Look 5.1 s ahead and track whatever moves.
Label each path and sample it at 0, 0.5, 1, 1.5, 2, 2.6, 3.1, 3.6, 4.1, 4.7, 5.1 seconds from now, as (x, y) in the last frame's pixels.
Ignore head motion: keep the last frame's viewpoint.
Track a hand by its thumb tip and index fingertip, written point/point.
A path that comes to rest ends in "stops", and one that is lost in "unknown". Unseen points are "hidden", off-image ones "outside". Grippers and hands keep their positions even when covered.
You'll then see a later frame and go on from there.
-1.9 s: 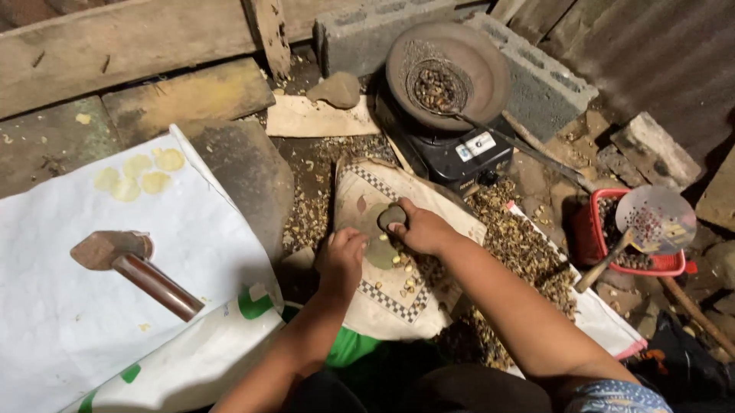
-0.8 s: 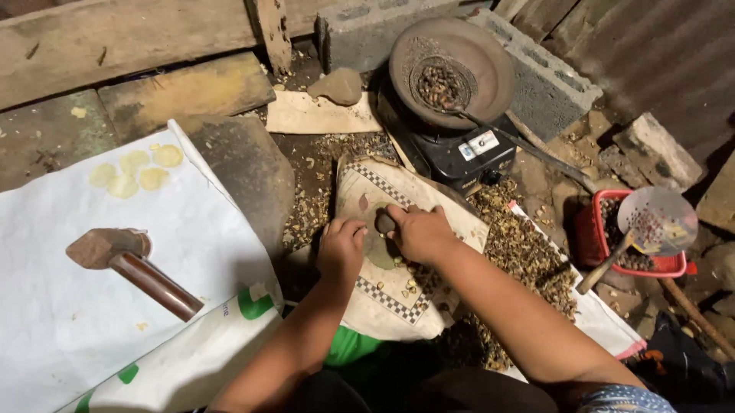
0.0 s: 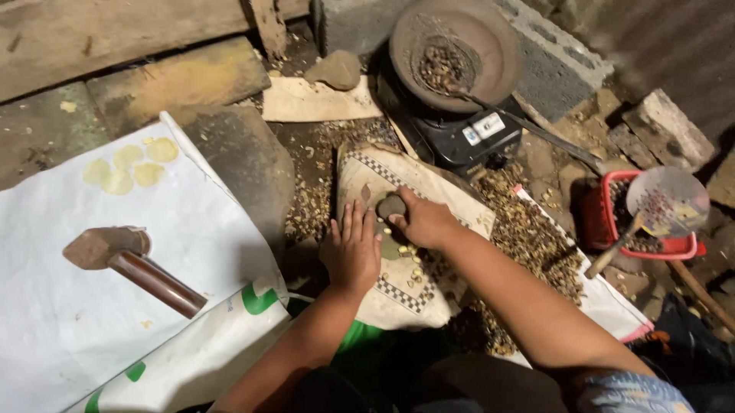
round grey-brown stone: (392, 208) (446, 216) (461, 228) (455, 219) (452, 222) (429, 213) (413, 205) (456, 218) stops
handful of pale yellow kernels: (411, 259) (411, 259) (411, 259) (411, 259) (411, 259) (411, 259) (411, 259) (411, 259) (411, 259) (386, 272) (367, 261)
left hand: (379, 236)/(368, 208) (395, 257)/(400, 251) (405, 252)/(410, 244) (399, 220)/(401, 215) (397, 226)/(402, 214) (401, 236)/(400, 219) (393, 227)/(395, 216) (398, 222)/(403, 220) (398, 239)/(397, 236) (389, 268)/(384, 268) (365, 238)/(375, 228)
right hand: (390, 219)/(398, 199) (449, 230)/(447, 204) (449, 259)/(448, 249) (451, 233)/(443, 217) (447, 237)/(453, 207) (423, 221)/(434, 202) (409, 208)/(421, 192) (444, 241)/(446, 208) (424, 235)/(422, 224) (421, 246)/(422, 246) (410, 246)/(406, 241)

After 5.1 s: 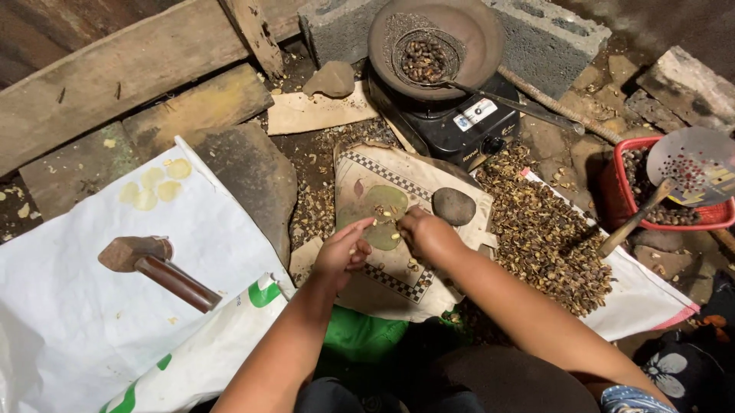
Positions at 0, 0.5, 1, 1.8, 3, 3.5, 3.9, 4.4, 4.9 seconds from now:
handful of pale yellow kernels: (354, 248) (369, 223) (366, 244) (382, 241) hidden (367, 248) (342, 234) hidden hidden
left hand: (360, 230)/(371, 219) (369, 226)/(373, 218) (374, 223)/(382, 217) (371, 221)/(389, 222) (394, 243)/(395, 230) (362, 226)/(369, 230) (341, 215)/(348, 217) (366, 246)/(374, 237) (343, 237)/(357, 237)
right hand: (404, 233)/(400, 229) (392, 217)/(387, 210) (417, 238)/(420, 232) (429, 255)/(427, 240) (421, 248)/(419, 245) (417, 219)/(415, 213) (420, 225)/(417, 203) (401, 171)/(401, 167) (378, 253)/(375, 239)

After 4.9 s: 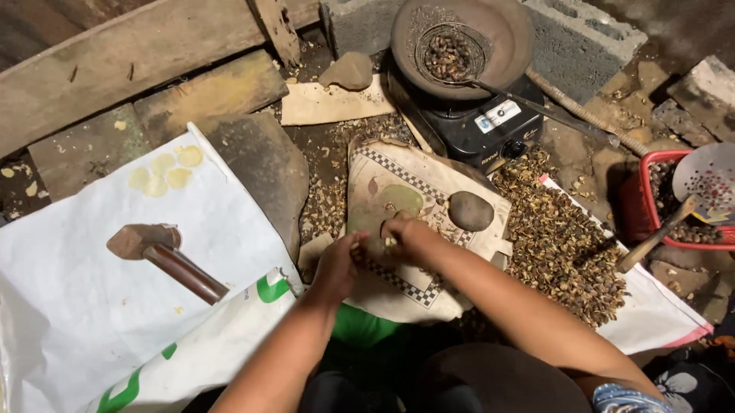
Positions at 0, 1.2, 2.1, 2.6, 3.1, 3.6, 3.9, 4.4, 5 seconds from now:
metal hammer with brown handle: (161, 255) (161, 255) (161, 255) (231, 231) (181, 187) (164, 187) (163, 197) (170, 204) (144, 186)
handful of pale yellow kernels: hidden (62, 216) (153, 284) hidden hidden hidden hidden hidden hidden
left hand: (353, 235)/(367, 236) (53, 182)/(89, 179) (143, 268)/(155, 269) (163, 211)/(158, 203) (155, 202)/(149, 199) (117, 222)/(110, 213) (133, 219)/(127, 216) (101, 220)/(101, 211) (105, 236)/(96, 230)
right hand: (389, 254)/(386, 239) (435, 228)/(433, 226) (139, 253)/(160, 235) (221, 237)/(239, 220) (171, 193)/(194, 175) (154, 191)/(179, 178) (154, 202)/(179, 195) (163, 206)/(183, 185) (132, 196)/(158, 177)

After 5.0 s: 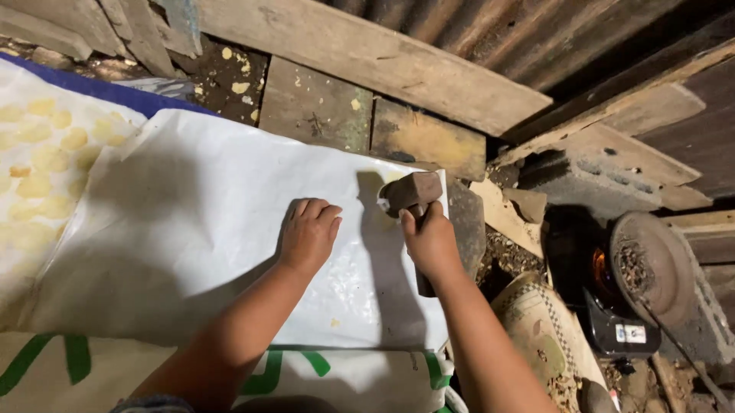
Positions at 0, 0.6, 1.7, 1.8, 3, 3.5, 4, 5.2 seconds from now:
metal hammer with brown handle: (417, 213) (435, 190) (378, 227) (389, 215) (372, 194) (372, 198) (364, 204) (416, 100)
left hand: (339, 219)/(338, 209) (349, 209)/(347, 205) (335, 224)/(331, 213) (341, 240)/(334, 219) (329, 204)/(328, 195) (325, 203)/(322, 200) (318, 203)/(315, 195) (326, 181)/(326, 175)
right hand: (400, 213)/(418, 208) (417, 203)/(425, 195) (372, 226)/(395, 218) (377, 225)/(395, 224) (367, 193)/(383, 187) (363, 199)/(381, 195) (363, 206)/(378, 201) (391, 114)/(402, 113)

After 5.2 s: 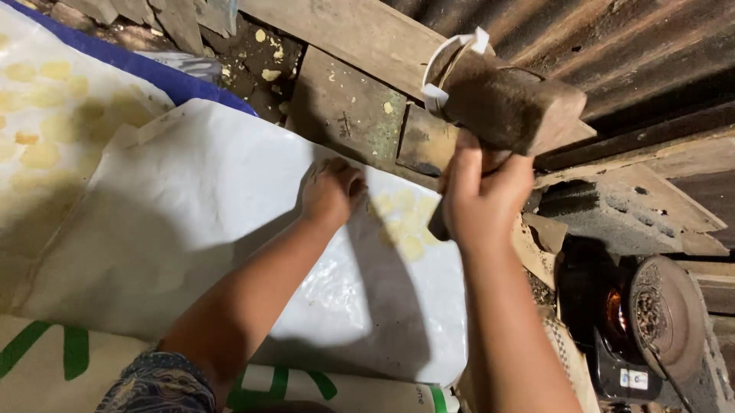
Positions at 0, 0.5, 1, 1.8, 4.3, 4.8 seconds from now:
metal hammer with brown handle: (494, 132) (408, 186) (376, 189) (434, 203) (430, 319) (430, 319)
left hand: (358, 190)/(358, 184) (333, 194)/(338, 186) (313, 200)/(316, 191) (337, 218)/(337, 193) outside outside
right hand: (459, 141)/(468, 140) (397, 186)/(407, 182) (366, 194)/(389, 182) (412, 214)/(414, 214) outside outside

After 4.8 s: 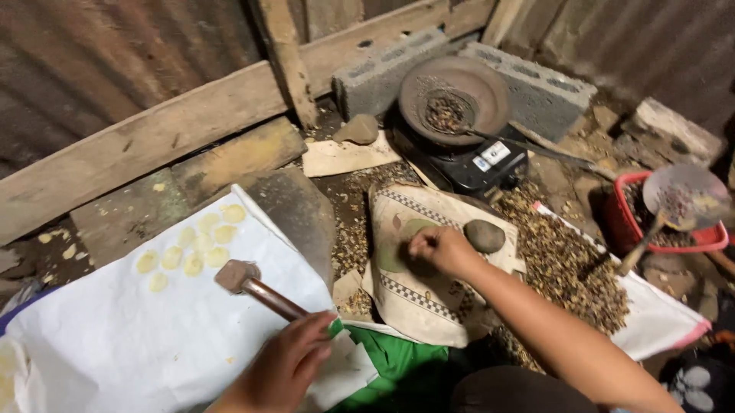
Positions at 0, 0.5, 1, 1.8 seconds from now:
metal hammer with brown handle: (256, 289) (256, 289) (256, 289) (138, 252)
left hand: (324, 356)/(329, 320) (252, 280)/(289, 272) (31, 315)/(53, 300) (139, 300)/(130, 294)
right hand: (416, 251)/(414, 249) (278, 287)/(267, 278) (324, 252)/(312, 222) (137, 273)/(149, 259)

